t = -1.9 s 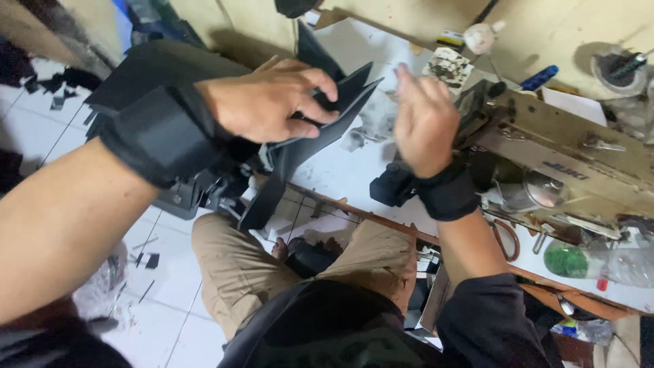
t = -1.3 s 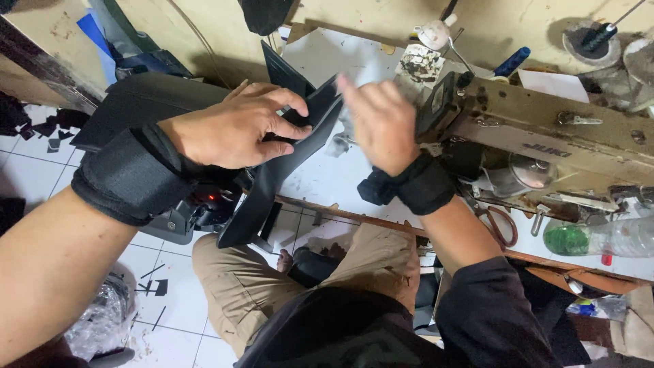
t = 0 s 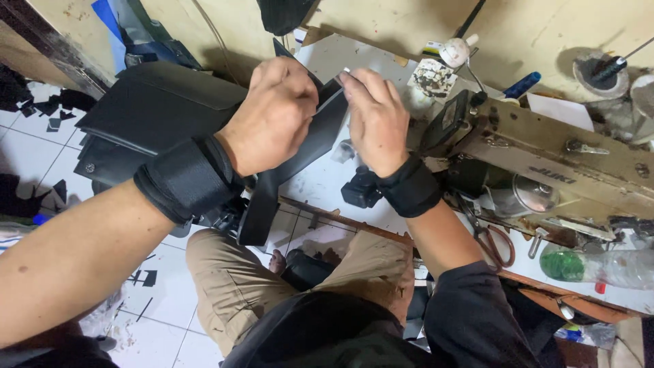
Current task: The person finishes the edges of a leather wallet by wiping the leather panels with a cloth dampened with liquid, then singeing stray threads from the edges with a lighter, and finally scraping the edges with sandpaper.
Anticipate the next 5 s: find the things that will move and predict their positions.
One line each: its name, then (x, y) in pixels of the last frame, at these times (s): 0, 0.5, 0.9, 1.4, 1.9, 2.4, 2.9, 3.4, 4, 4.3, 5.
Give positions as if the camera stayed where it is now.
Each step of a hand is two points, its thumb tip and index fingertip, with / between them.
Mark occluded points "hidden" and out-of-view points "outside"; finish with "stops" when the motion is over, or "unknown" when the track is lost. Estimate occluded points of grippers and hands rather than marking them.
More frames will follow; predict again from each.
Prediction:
black leather wallet: (310, 133) (316, 130) (318, 129) (321, 126) (319, 125) (314, 127) (303, 131) (294, 145) (281, 89) (271, 84) (292, 123)
small folded sandpaper: (344, 73) (350, 73) (341, 74) (359, 70) (366, 72) (352, 81) (302, 109) (325, 107) (450, 90) (416, 95) (349, 71)
left hand: (304, 121)/(311, 112) (304, 123)/(302, 119) (304, 120)/(303, 116) (305, 120)/(301, 117) (305, 122)/(302, 120) (296, 130)/(290, 128) (292, 137)/(285, 131) (317, 71)/(354, 57) (231, 50)/(245, 16) (200, 64)/(177, 62) (255, 146)/(241, 125)
right hand: (348, 101)/(335, 79) (360, 106)/(337, 87) (350, 114)/(328, 91) (363, 111)/(342, 85) (372, 111)/(354, 82) (363, 114)/(341, 89) (332, 135)/(305, 111) (340, 133)/(320, 115) (454, 106)/(451, 88) (425, 108)/(428, 89) (352, 79)/(352, 67)

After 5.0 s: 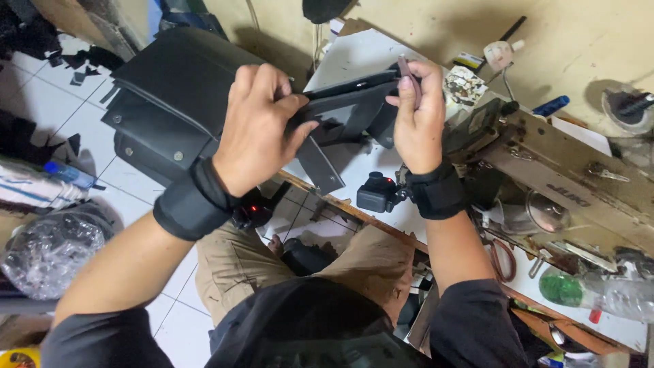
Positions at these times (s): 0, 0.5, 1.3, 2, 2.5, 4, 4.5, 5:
black leather wallet: (345, 110) (351, 113) (355, 117) (373, 114) stops
small folded sandpaper: (405, 72) (390, 74) (374, 93) (420, 84) (394, 94) (400, 87) (398, 94) (390, 98)
left hand: (311, 126)/(303, 103) (315, 120)/(316, 112) (324, 114)/(333, 106) (321, 121)/(340, 109) (316, 125)/(340, 115) (313, 124)/(336, 113) stops
right hand: (406, 79)/(407, 69) (390, 96)/(392, 79) (384, 115)/(374, 94) (412, 105)/(406, 85) (402, 108)/(399, 89) (394, 107)/(395, 88) (406, 108)/(408, 89) (405, 113)/(399, 93)

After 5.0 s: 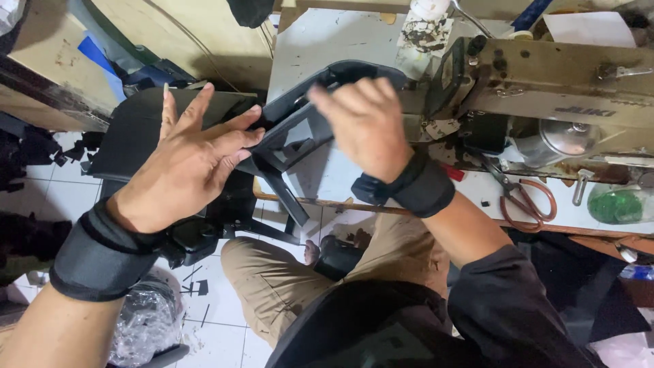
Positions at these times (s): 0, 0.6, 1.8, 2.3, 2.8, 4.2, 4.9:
black leather wallet: (302, 121) (305, 122) (305, 119) (304, 119) (303, 117) (295, 116) (285, 124)
small folded sandpaper: (314, 92) (314, 93) (312, 87) (308, 88) (340, 67) (309, 79) (298, 88)
left hand: (240, 157)/(261, 138) (237, 158)/(257, 139) (237, 158)/(257, 138) (234, 158)/(254, 137) (234, 157)/(252, 137) (236, 164)/(252, 136) (239, 158)/(250, 147)
right hand: (337, 101)/(321, 84) (344, 102)/(323, 86) (330, 103)/(314, 85) (324, 104)/(311, 87) (342, 91)/(334, 69) (317, 107)/(294, 89) (313, 112)/(286, 96)

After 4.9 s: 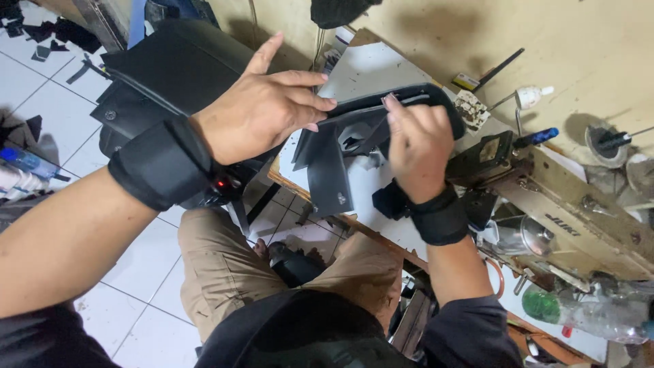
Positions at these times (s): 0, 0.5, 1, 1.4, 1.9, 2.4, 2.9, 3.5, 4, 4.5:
black leather wallet: (363, 123) (360, 123) (343, 136) (344, 142) (344, 130) (338, 142) (341, 140) (357, 135) (359, 126) (366, 112)
small folded sandpaper: (389, 100) (333, 120) (346, 113) (325, 121) (348, 113) (318, 118) (323, 126) (317, 113) (370, 102) (364, 96)
left hand: (307, 131)/(319, 126) (314, 135)/(316, 124) (314, 137)/(316, 125) (315, 138)/(321, 125) (315, 137)/(317, 119) (309, 132)/(315, 125) (308, 128)/(313, 124) (312, 135)/(317, 126) (309, 128)/(313, 122) (306, 123)/(306, 115)
right hand: (389, 125)/(377, 101) (355, 140)/(334, 121) (359, 126)/(342, 115) (353, 129)/(335, 122) (360, 131)/(340, 120) (350, 131)/(325, 116) (345, 144)/(318, 131) (353, 133)/(329, 117) (373, 123)/(354, 107) (375, 111)/(374, 87)

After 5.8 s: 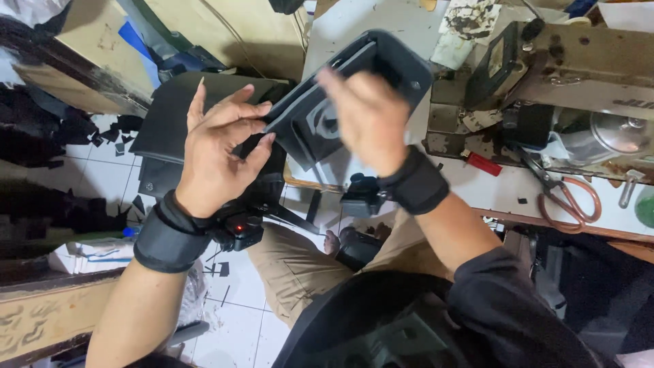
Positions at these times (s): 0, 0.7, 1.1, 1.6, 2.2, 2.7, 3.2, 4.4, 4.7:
black leather wallet: (325, 102) (320, 104) (328, 105) (316, 107) (305, 135) (305, 144) (306, 141) (299, 141) (299, 142)
small folded sandpaper: (326, 75) (335, 62) (278, 112) (277, 113) (275, 119) (259, 134) (274, 124) (259, 129) (258, 131)
left hand: (267, 142)/(266, 133) (272, 142)/(268, 134) (274, 143)/(269, 135) (277, 139)/(272, 132) (278, 141)/(272, 136) (276, 141)/(275, 137) (280, 142)/(276, 139) (271, 143)/(270, 138) (270, 145)/(268, 135)
right hand: (338, 98)/(323, 70) (337, 86)/(324, 67) (305, 125)/(280, 105) (294, 130)/(268, 115) (294, 130)/(262, 127) (291, 142)/(254, 136) (300, 130)/(266, 133) (298, 139)/(258, 135) (296, 138)/(258, 134)

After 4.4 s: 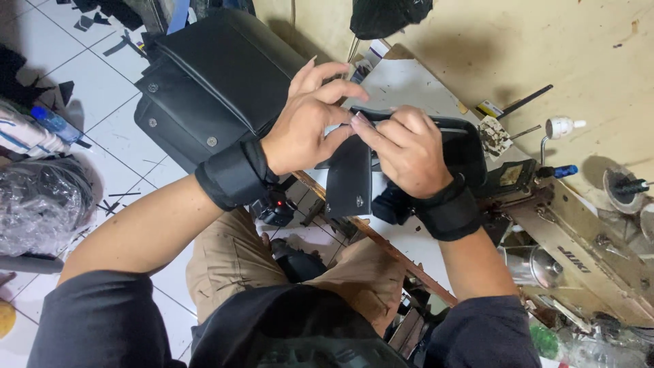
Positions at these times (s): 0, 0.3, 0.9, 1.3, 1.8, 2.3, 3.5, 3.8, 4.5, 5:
black leather wallet: (378, 145) (379, 146) (376, 150) (376, 149) (383, 143) (408, 133) (412, 133) (425, 129) (409, 133) (404, 133)
small folded sandpaper: (359, 117) (357, 117) (354, 119) (358, 121) (399, 123) (405, 117) (377, 105) (371, 99) (391, 107) (412, 117)
left hand: (353, 133)/(354, 128) (352, 134)/(356, 126) (350, 135)/(354, 125) (350, 134)/(355, 122) (351, 135)/(352, 123) (356, 129)/(357, 121) (348, 128)/(353, 118) (351, 125)/(355, 117) (360, 135)/(353, 115) (366, 141)/(360, 105)
right hand: (380, 143)/(358, 121) (380, 141)/(360, 120) (376, 143)/(357, 122) (376, 143)/(356, 124) (403, 135)/(390, 121) (417, 137)/(412, 114) (399, 133)/(393, 109) (399, 123)/(389, 98) (385, 130)/(386, 106) (396, 128)/(406, 101)

